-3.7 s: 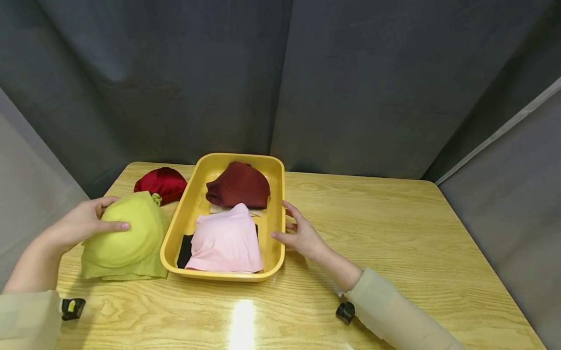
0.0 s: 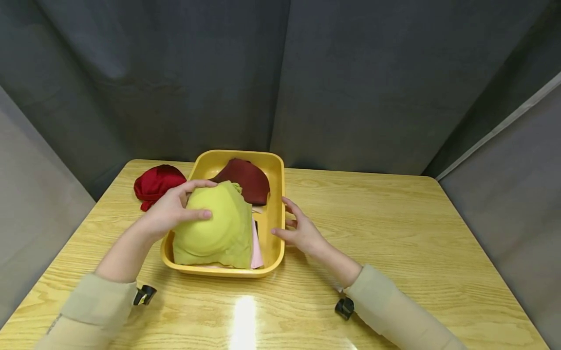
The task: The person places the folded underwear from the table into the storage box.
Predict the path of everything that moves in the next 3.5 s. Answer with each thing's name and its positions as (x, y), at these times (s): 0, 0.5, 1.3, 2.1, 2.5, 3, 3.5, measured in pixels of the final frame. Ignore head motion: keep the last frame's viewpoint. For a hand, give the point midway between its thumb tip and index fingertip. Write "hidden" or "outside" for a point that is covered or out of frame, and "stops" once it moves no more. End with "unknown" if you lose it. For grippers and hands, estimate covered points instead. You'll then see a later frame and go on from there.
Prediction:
yellow-green folded bra: (214, 225) (223, 229) (226, 231) stops
left hand: (225, 199) (236, 203) (241, 207) (239, 211) (239, 212) (234, 204) (220, 190)

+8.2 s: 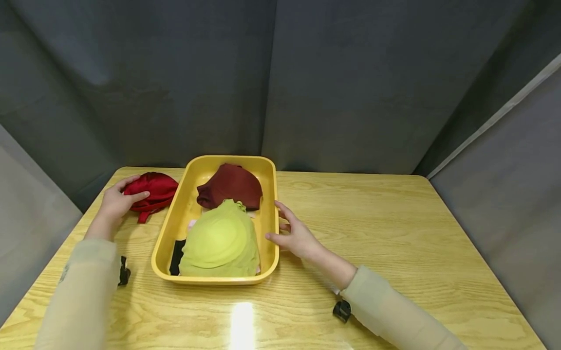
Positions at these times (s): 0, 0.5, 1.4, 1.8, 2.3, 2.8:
red satin folded bra: (151, 192) (149, 189) (143, 185) (137, 181) (129, 177) (127, 169)
left hand: (157, 181) (155, 181) (147, 177) (138, 174) (126, 171) (123, 164)

